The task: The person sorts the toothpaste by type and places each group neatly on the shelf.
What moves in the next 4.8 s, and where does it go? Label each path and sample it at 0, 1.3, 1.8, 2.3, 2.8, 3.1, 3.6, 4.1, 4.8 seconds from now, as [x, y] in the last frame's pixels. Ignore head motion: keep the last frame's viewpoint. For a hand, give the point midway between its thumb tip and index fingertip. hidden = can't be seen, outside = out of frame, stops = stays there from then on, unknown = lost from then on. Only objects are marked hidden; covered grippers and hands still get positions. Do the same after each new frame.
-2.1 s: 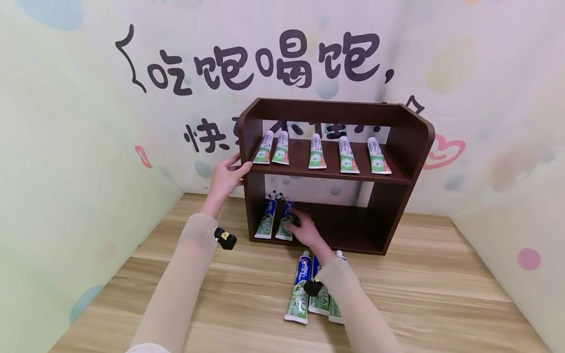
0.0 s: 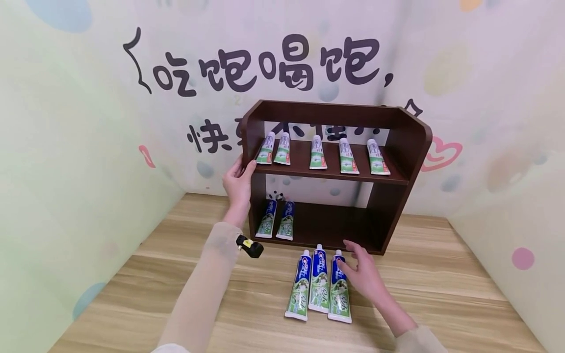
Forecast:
blue and green toothpaste tube: [339, 289] [340, 288] [339, 289] [338, 286] [339, 279] [336, 268] [327, 252] [319, 227] [320, 213]
right hand: [340, 251] [333, 271] [330, 270] [332, 269] [334, 260] [333, 249] [325, 233] [321, 211] [324, 200]

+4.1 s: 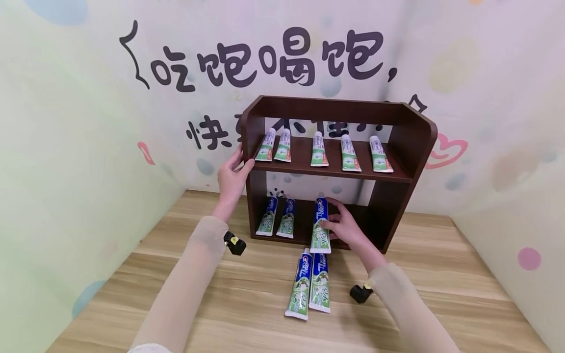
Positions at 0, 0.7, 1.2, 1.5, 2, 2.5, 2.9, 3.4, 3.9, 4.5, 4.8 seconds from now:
blue and green toothpaste tube: [320, 226] [321, 211] [320, 210] [317, 210] [314, 217] [312, 218] stops
right hand: [322, 210] [325, 198] [321, 199] [319, 201] [314, 209] [313, 215] [312, 217] stops

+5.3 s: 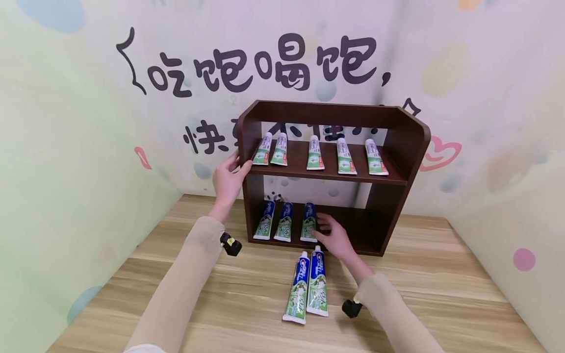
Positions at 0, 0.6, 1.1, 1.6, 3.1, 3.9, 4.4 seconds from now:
blue and green toothpaste tube: [317, 283] [317, 283] [317, 283] [317, 283] [318, 283] [326, 287] [329, 280]
right hand: [314, 223] [319, 234] [319, 248] [319, 259] [310, 274] [318, 275] [324, 266]

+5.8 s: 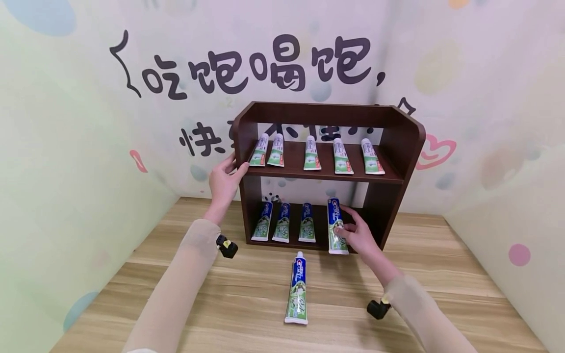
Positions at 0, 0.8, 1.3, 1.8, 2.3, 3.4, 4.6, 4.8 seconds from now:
blue and green toothpaste tube: [336, 227] [336, 215] [334, 223] stops

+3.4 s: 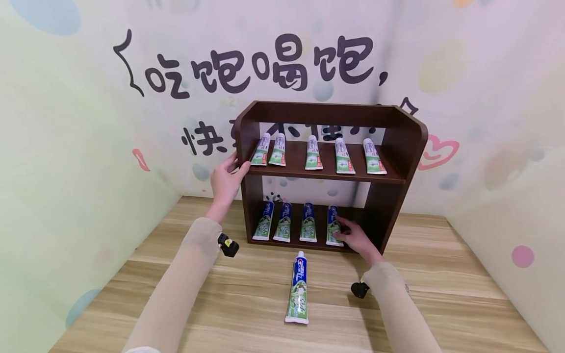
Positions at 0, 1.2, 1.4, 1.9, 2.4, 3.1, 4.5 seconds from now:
right hand: [334, 225] [334, 224] [334, 224] [335, 224] [330, 221] [306, 248] [286, 274]

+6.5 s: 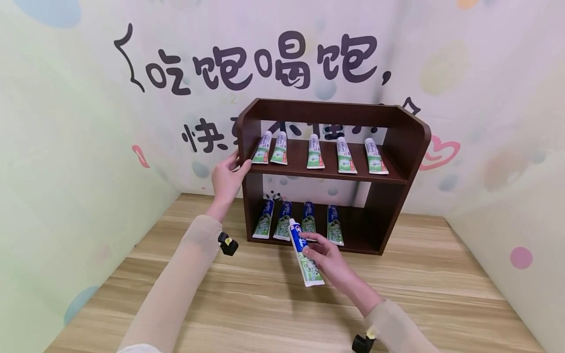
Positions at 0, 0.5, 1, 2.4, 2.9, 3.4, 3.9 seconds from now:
blue and green toothpaste tube: [305, 255] [318, 237] [335, 221] [354, 224] [354, 225] stops
right hand: [301, 242] [316, 228] [337, 216] [353, 222] [351, 227] [351, 232] [355, 233]

